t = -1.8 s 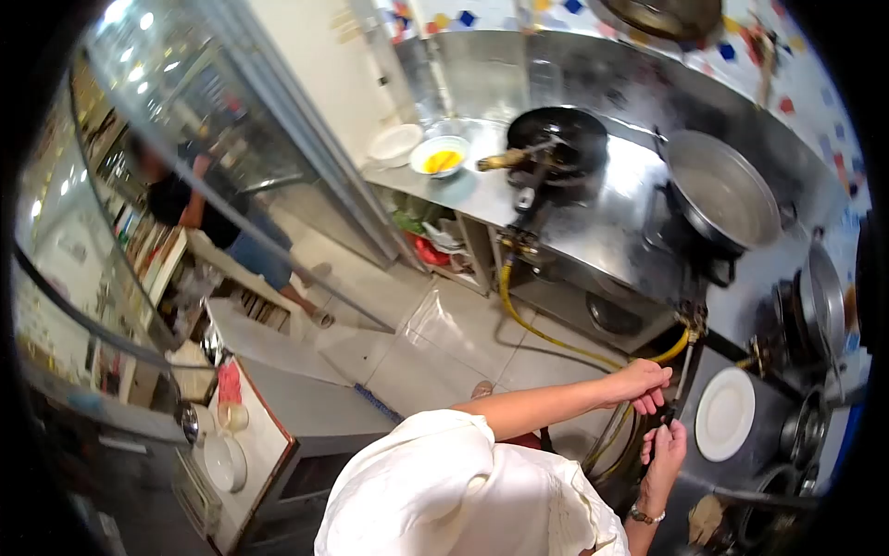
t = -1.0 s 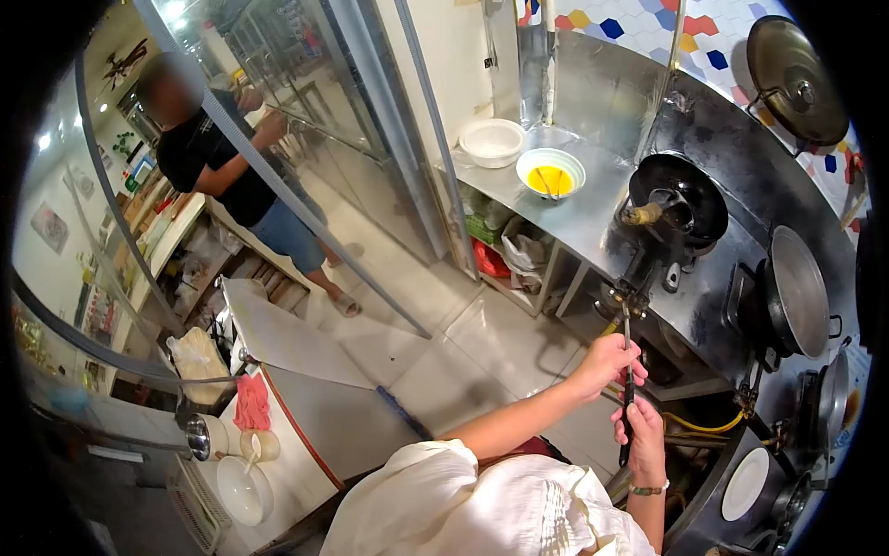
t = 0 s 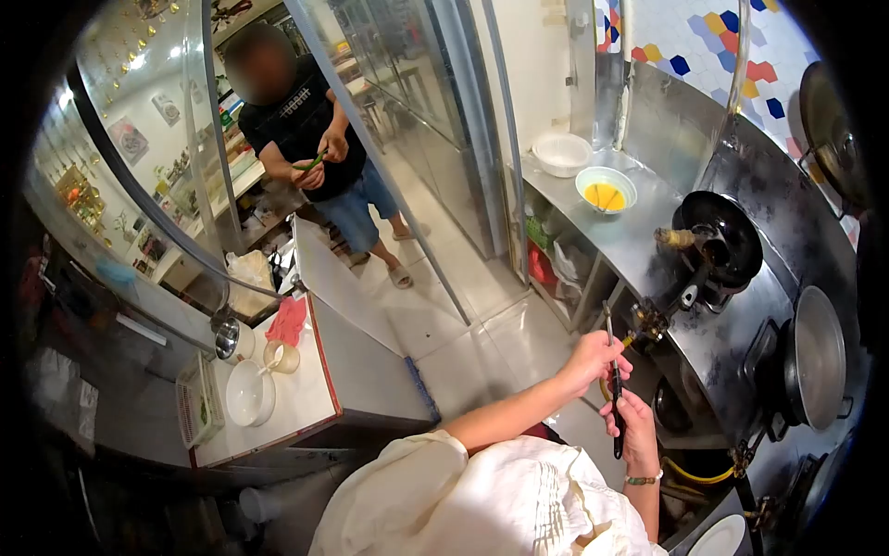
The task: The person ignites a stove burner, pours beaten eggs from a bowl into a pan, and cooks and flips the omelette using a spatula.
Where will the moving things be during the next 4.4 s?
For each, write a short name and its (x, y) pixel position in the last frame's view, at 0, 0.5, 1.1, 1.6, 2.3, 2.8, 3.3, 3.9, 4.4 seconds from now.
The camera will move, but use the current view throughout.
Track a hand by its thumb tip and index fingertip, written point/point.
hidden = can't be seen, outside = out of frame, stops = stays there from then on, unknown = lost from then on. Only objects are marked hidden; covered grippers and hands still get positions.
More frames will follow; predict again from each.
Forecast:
long black-handled gas lighter: (615, 379) (635, 406) (646, 426) (641, 400) (648, 348) (640, 356) (626, 383) (673, 332) (681, 298)
left hand: (621, 341)/(621, 350) (647, 371)/(646, 377) (661, 388)/(658, 396) (652, 361)/(650, 368) (660, 312)/(662, 324) (659, 321)/(659, 332) (640, 347)/(641, 359) (640, 304)/(639, 312) (639, 301)/(635, 310)
right hand: (621, 399)/(610, 391) (639, 426)/(626, 418) (645, 446)/(636, 436) (639, 422)/(631, 411) (648, 356)/(640, 348) (640, 363)/(629, 359) (625, 388)/(613, 389) (674, 337)/(664, 340) (682, 298)/(676, 301)

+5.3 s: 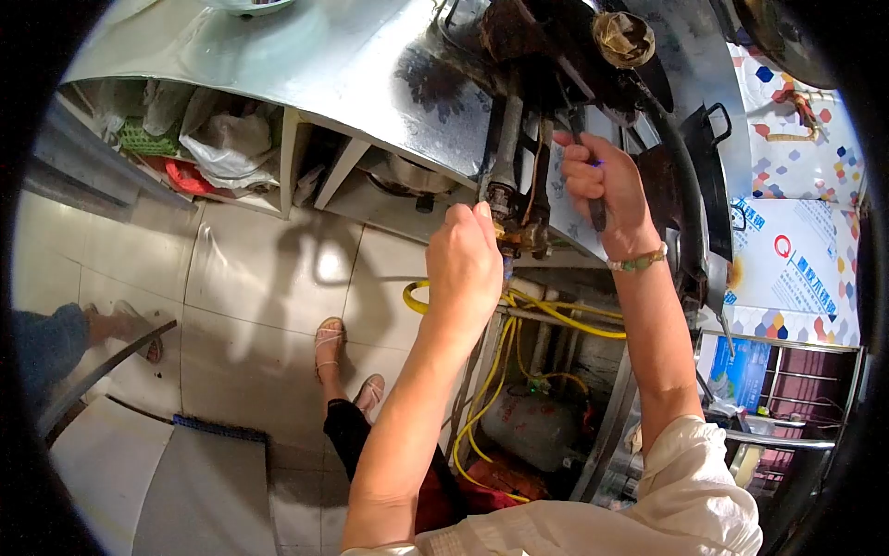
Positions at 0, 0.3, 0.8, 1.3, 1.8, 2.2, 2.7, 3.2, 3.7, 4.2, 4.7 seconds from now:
long black-handled gas lighter: (578, 132) (578, 135) (580, 180) (626, 378) (671, 402) (693, 415) (712, 442) (738, 487) hidden hidden hidden
gas valve handle: (479, 218) (473, 218) (470, 221) (480, 223) (494, 228) (498, 228) (468, 226) (480, 225) stops
left hand: (485, 202)/(474, 230) (495, 213)/(467, 223) (491, 234)/(468, 215) (479, 217)/(474, 217) (479, 209)/(472, 226) (481, 210)/(470, 223) (446, 201)/(443, 204) (451, 242)/(451, 255) (465, 292)/(455, 301) (539, 338)/(512, 327) (500, 368)/(477, 355)
right hand: (585, 134)/(567, 136) (587, 137)/(568, 140) (589, 192)/(570, 201) (634, 410)/(607, 397) (672, 423)/(656, 412) (696, 432)/(680, 416) (709, 455)/(706, 441) (731, 496)/(739, 493) (716, 484)/(723, 479) (732, 481)/(738, 477) (777, 510)/(785, 511)

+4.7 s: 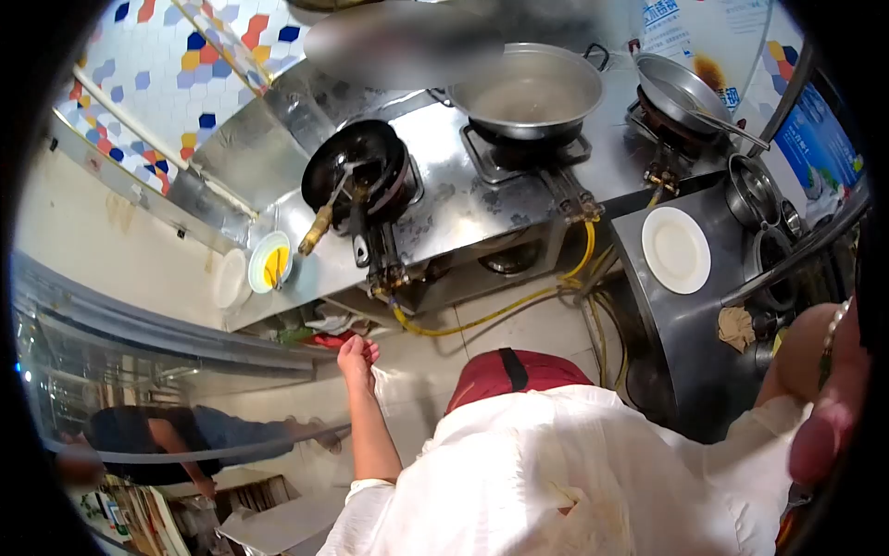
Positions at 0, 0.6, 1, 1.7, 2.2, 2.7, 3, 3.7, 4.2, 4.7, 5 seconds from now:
metal spatula with wrapped handle: (328, 208) (328, 208) (328, 208) (328, 208) (330, 203) (304, 193) (302, 215) (305, 217) (337, 190) (302, 215) (315, 206)
left hand: (357, 335)/(359, 335) (322, 370)/(326, 371) (320, 358)/(324, 362) (296, 299)/(296, 297) (325, 224)/(309, 205) (287, 214)/(285, 202) (282, 238)/(280, 226) (294, 240)/(289, 229) (329, 211)/(322, 202) (290, 238)/(285, 230) (308, 228)/(299, 220)

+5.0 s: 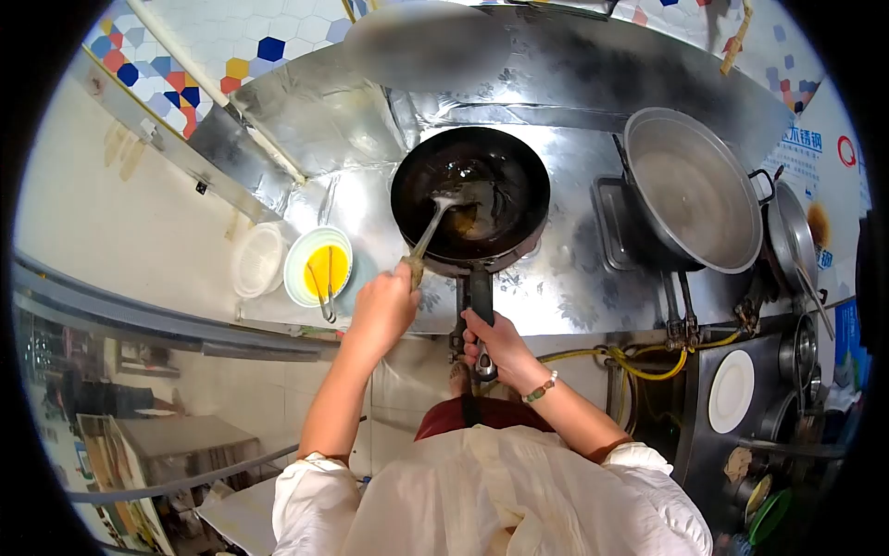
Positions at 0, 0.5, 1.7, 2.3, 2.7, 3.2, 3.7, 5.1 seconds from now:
metal spatula with wrapped handle: (421, 247) (441, 238) (433, 261) (401, 261) (430, 250) (421, 268) (445, 253) (440, 251)
left hand: (416, 294)/(404, 277) (437, 282)/(428, 264) (420, 308)/(411, 284) (385, 311)/(381, 287) (414, 295)/(409, 271) (407, 319)/(400, 293) (437, 298)/(424, 286) (401, 264)/(384, 247)
right hand: (468, 313)/(468, 321) (477, 310)/(470, 320) (493, 309)/(472, 320) (480, 299)/(460, 308) (462, 295)/(462, 301) (463, 301)/(460, 304) (473, 296)/(462, 306) (710, 418)/(706, 416)

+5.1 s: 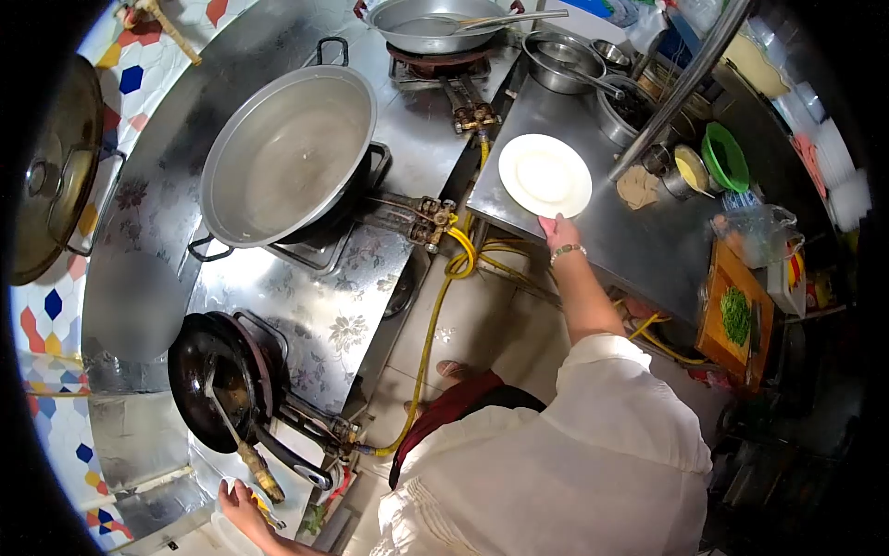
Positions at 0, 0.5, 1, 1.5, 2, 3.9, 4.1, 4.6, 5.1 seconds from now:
flat white plate: (545, 177) (567, 183) stops
left hand: (233, 481)/(223, 479) (231, 492)/(224, 489) (252, 531)/(247, 528) outside outside outside outside outside outside
right hand: (556, 213)/(553, 214) (565, 241)/(549, 246) (379, 328)/(398, 338) (340, 398)/(342, 402) (325, 402)/(350, 406) (296, 442)/(310, 446) (261, 465)/(271, 466) (291, 540)/(253, 516) (316, 468)/(280, 444)

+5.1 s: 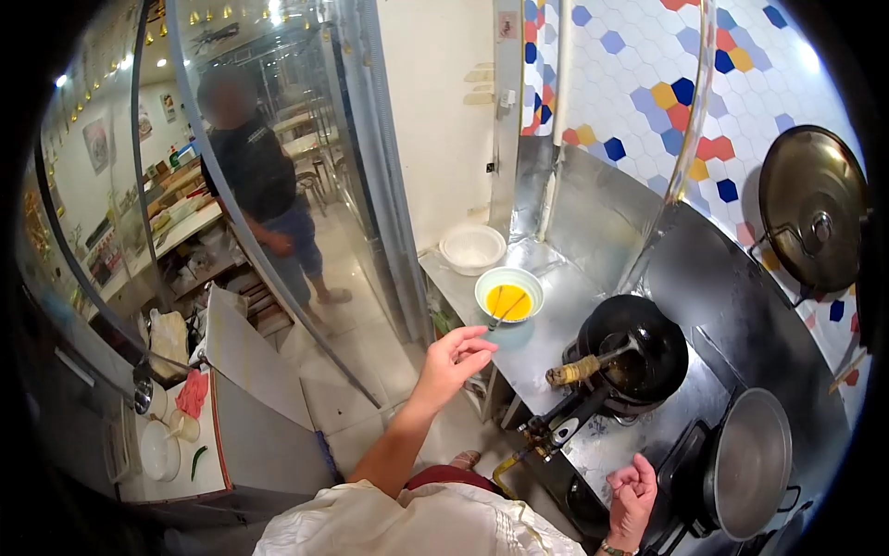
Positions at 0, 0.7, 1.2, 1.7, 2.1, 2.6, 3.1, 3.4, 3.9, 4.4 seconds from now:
metal spatula with wrapped handle: (596, 361) (596, 361) (596, 361) (596, 361) (602, 359) (585, 356) (601, 358) (589, 346) (610, 347) (599, 363)
left hand: (486, 354)/(484, 332) (423, 325)/(413, 292) (295, 276)/(281, 228) unknown
right hand: (625, 487)/(636, 454) (629, 453)/(642, 435) (598, 414)/(607, 397) unknown

